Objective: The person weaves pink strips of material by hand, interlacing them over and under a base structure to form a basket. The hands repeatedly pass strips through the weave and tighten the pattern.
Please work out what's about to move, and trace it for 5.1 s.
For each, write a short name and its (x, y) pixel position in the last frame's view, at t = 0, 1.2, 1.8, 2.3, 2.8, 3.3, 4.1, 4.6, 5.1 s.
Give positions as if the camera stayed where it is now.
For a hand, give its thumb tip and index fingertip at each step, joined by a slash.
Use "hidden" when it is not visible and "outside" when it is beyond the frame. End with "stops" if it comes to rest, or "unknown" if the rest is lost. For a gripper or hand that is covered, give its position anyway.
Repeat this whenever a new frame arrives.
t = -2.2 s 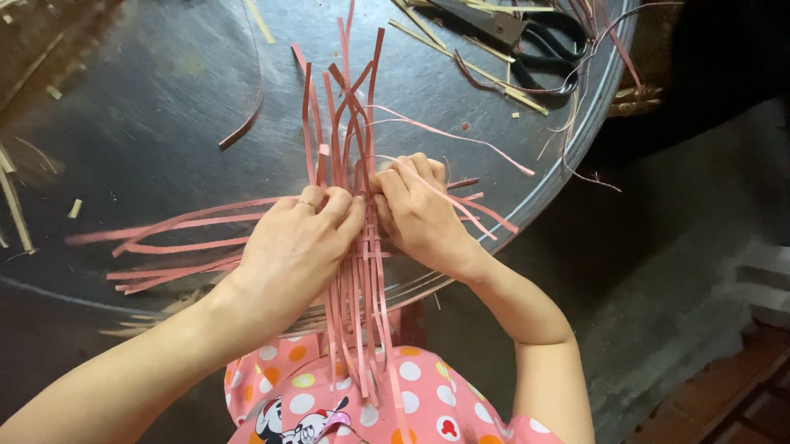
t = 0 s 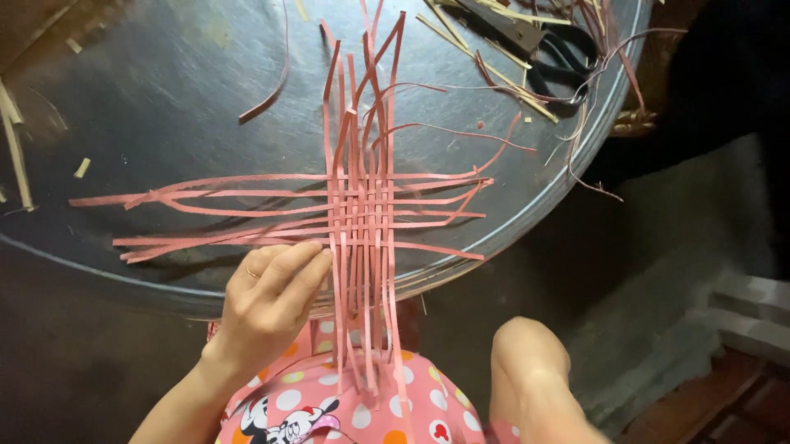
left hand: (317, 264)/(326, 256) (337, 242)/(353, 231) (344, 238)/(338, 247) (359, 235)/(339, 253) (325, 245)/(334, 257) (331, 238)/(338, 258) (339, 240)/(336, 247) (343, 247)/(344, 241) (349, 212)/(348, 199)
right hand: outside/(407, 421) (397, 237)/(391, 235) (394, 233)/(389, 229) (385, 243)/(385, 230) (406, 230)/(392, 241) (401, 227)/(396, 245) (376, 229)/(389, 233) (390, 268)/(388, 255) (366, 213)/(380, 185)

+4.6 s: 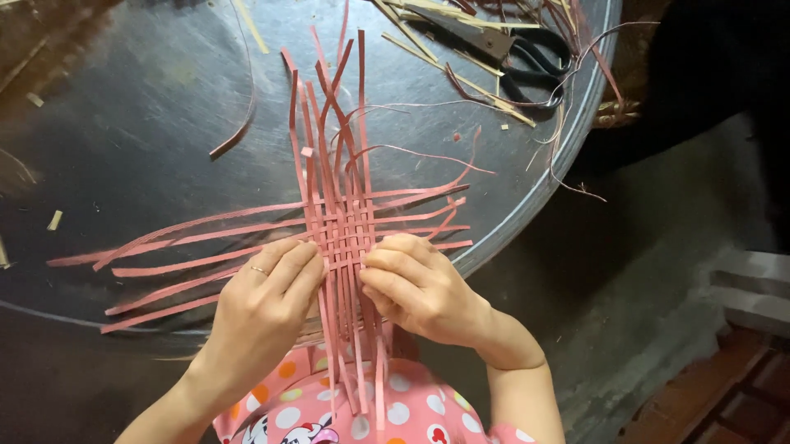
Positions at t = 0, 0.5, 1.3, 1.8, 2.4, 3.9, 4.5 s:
left hand: (319, 269)/(321, 262) (322, 234)/(321, 220) (334, 250)/(322, 200) (336, 244)/(314, 212) (341, 242)/(313, 216) (321, 316)/(340, 302) (320, 322)/(346, 300)
right hand: (366, 287)/(364, 275) (340, 233)/(353, 203) (334, 240)/(359, 196) (332, 240)/(361, 199) (333, 241)/(363, 201) (348, 257)/(316, 234) (323, 245)/(290, 215)

